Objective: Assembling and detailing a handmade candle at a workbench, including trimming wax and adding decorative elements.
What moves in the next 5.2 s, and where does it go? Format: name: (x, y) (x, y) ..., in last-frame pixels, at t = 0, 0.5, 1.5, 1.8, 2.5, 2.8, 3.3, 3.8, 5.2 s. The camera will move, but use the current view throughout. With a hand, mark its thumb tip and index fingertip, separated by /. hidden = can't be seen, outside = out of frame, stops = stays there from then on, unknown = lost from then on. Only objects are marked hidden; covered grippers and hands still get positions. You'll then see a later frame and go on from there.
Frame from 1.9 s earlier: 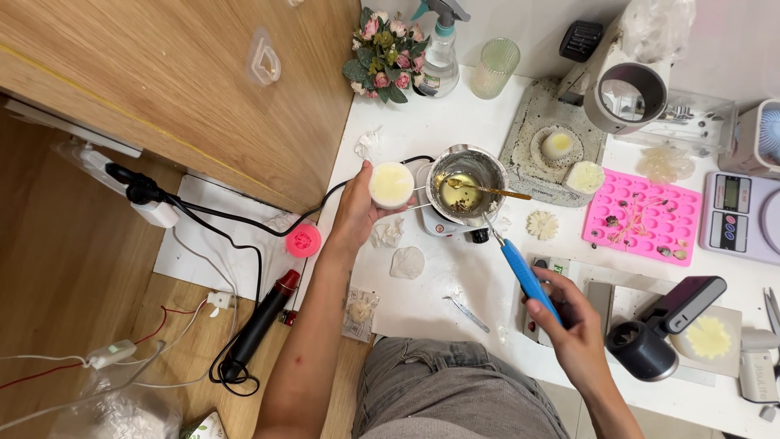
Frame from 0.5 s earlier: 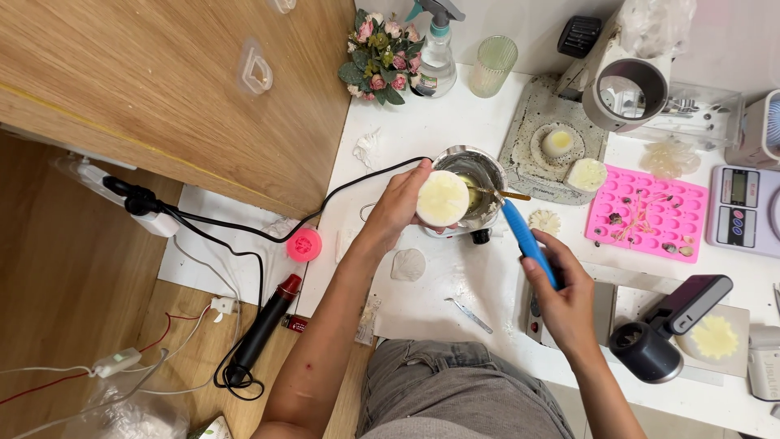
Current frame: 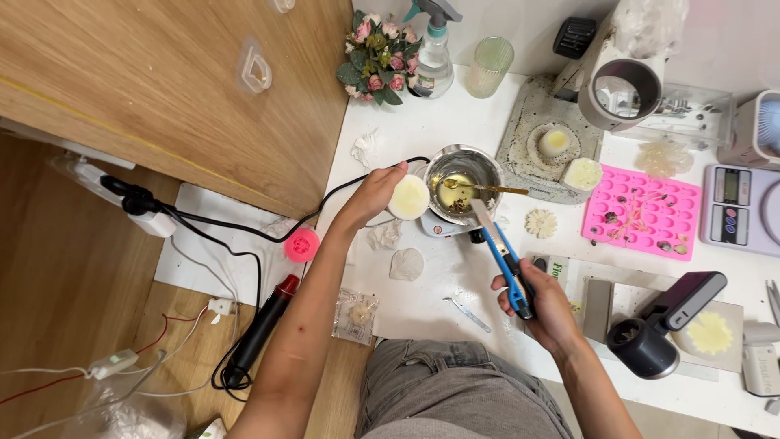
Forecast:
round white mold filled with wax: (407, 196) (404, 199) (413, 213) (409, 212) (397, 213) (402, 225) (429, 226) (442, 228) (482, 222)
blue utility knife: (506, 266) (507, 276) (481, 259) (475, 255) (491, 290) (509, 294) (512, 296) (513, 293) (520, 282)
left hand: (404, 162)/(412, 184) (394, 166)/(406, 188) (402, 184)/(425, 198) (398, 186)/(417, 201) (389, 192)/(406, 211) (393, 202)/(412, 215) (401, 203)/(422, 207) (412, 205)/(438, 209) (452, 226)/(468, 199)
right hand: (529, 259)/(505, 268) (529, 280)/(507, 287) (487, 282)/(469, 252) (476, 242)/(462, 253) (493, 274)/(478, 289) (509, 281)/(496, 291) (513, 283)/(506, 291) (508, 288)/(506, 278) (512, 277)/(526, 261)

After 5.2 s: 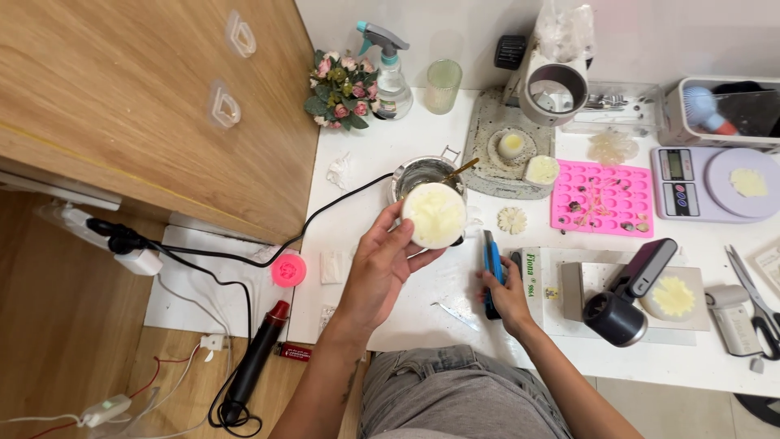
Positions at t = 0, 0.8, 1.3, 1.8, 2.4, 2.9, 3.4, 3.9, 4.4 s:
round white mold filled with wax: (434, 215) (379, 225) (326, 289) (328, 295) (331, 301) stops
blue utility knife: (491, 276) (498, 286) (490, 265) (482, 241) (501, 255) stops
metal tweezers: (456, 315) (456, 315) (456, 315) (456, 315) (456, 315) (456, 315) (456, 315) (471, 330) (359, 310)
crumpled white tissue: hidden hidden (364, 256) (361, 256) (409, 326) (438, 292) (463, 261) (458, 264) (428, 267)
left hand: (406, 221)/(421, 197) (352, 233)/(366, 211) (312, 287)/(317, 276) (352, 263)/(344, 246) (408, 316)/(407, 313) (407, 326)/(399, 314) (391, 290)/(372, 261) (443, 328)/(449, 315) (342, 333)/(344, 328)
right hand: (486, 274)/(498, 258) (490, 302)/(513, 262) (479, 290)/(500, 259) (468, 288)/(483, 247) (416, 316)/(412, 302) (486, 269)/(488, 245) (474, 270)/(467, 254) (468, 267)/(465, 255) (438, 279)/(432, 261)

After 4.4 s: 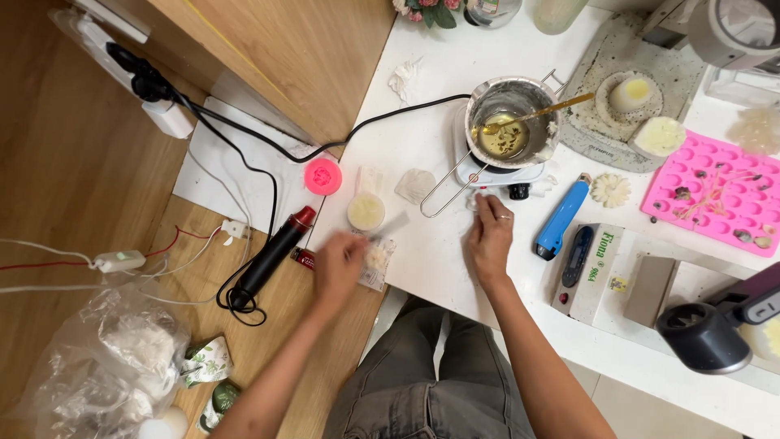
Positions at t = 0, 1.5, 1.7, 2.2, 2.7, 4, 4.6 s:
metal tweezers: (386, 228) (410, 148) stops
crumpled white tissue: (475, 201) (441, 255) (486, 227) (450, 289) (456, 295) (465, 303) (459, 280)
left hand: (366, 244)/(368, 240) (392, 333)/(394, 327) (405, 355)/(404, 350) (442, 301)/(446, 283) (445, 301)/(454, 282) (400, 394)/(397, 368) (341, 389)/(338, 371)
right hand: (481, 218)/(480, 197) (468, 274)/(455, 255) (503, 255)/(491, 240) (465, 281)/(441, 274) (470, 289)/(457, 276) (474, 310)/(469, 299) (468, 289)/(462, 275)

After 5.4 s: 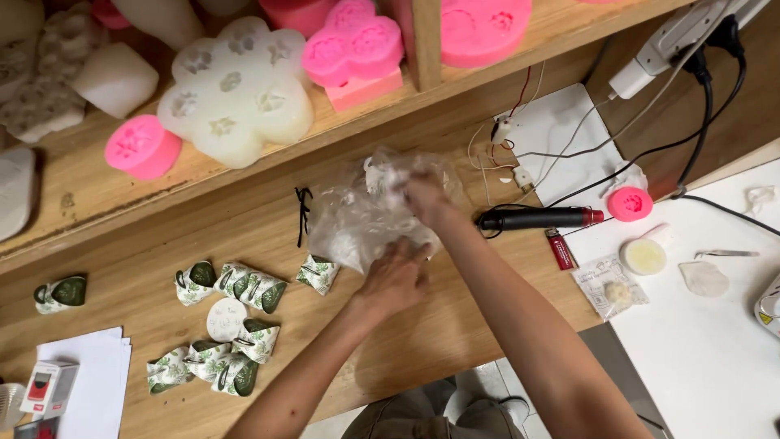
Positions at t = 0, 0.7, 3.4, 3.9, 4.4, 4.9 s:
clear plastic bag of used tissues: (378, 213) (406, 192) (426, 208) (639, 333) stops
left hand: (419, 276)/(421, 245) (338, 186)/(338, 187) (383, 200)/(391, 187) (628, 362)/(630, 346) outside outside
right hand: (401, 187)/(410, 173) (444, 182)/(461, 151) unknown

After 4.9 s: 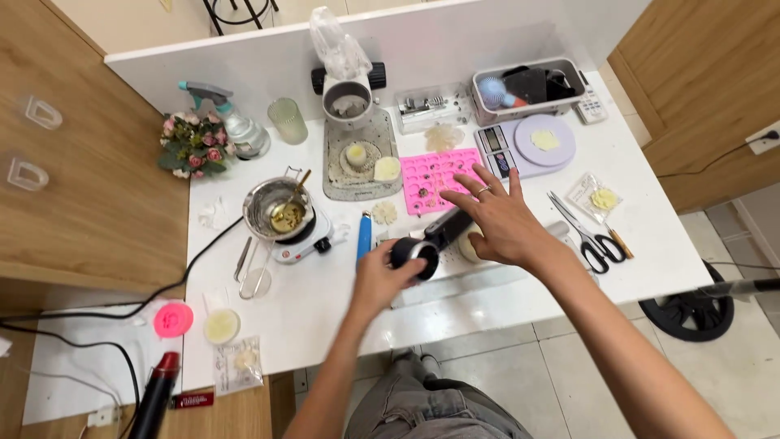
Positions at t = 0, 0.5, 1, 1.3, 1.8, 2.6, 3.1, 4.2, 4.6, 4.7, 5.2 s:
dark gray handheld fan: (429, 246) (485, 225) (571, 241) (550, 227) (539, 233) (539, 225) (549, 222) (561, 204) (591, 199) (587, 210) (552, 209)
left hand: (422, 264)/(409, 244) (435, 263)/(434, 191) (493, 281)/(466, 226) (493, 274)/(468, 226) (495, 270)/(467, 229) (494, 267)/(465, 226) (491, 269)/(465, 227) (490, 267)/(461, 226) (488, 270)/(456, 229) (480, 271)/(453, 240) (429, 322)/(414, 307)
right hand: (478, 237)/(446, 190) (497, 265)/(480, 231) (577, 234)/(553, 240) (529, 237)/(537, 203) (515, 244)/(519, 213) (510, 243)/(513, 211) (515, 244)/(514, 210) (517, 227)/(514, 187) (561, 184)/(566, 184) (559, 190)/(574, 195) (522, 197)/(559, 180)

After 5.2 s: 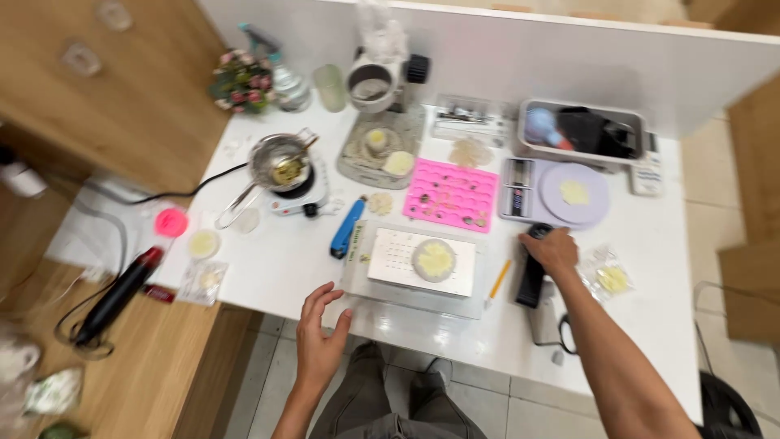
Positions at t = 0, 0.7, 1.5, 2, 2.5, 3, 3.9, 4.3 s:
dark gray handheld fan: (535, 259) (507, 225) stops
faceted white mold filled with wax: (397, 163) (397, 163) (302, 140) (236, 142) (234, 145) (239, 144) (245, 148) (253, 150)
left hand: (350, 310)/(344, 292) (270, 280)/(265, 261) (233, 168)/(247, 163) (234, 152)/(257, 154) (224, 150)/(248, 150) (231, 152)/(251, 154) (230, 157)/(247, 159) (228, 156)/(242, 158)
right hand: (519, 237)/(568, 235) (413, 192)/(424, 148) (309, 169)/(328, 124) (274, 142)/(281, 137) (282, 142)/(276, 146) (282, 142)/(274, 148) (407, 230)/(415, 234) (638, 338)/(634, 348)

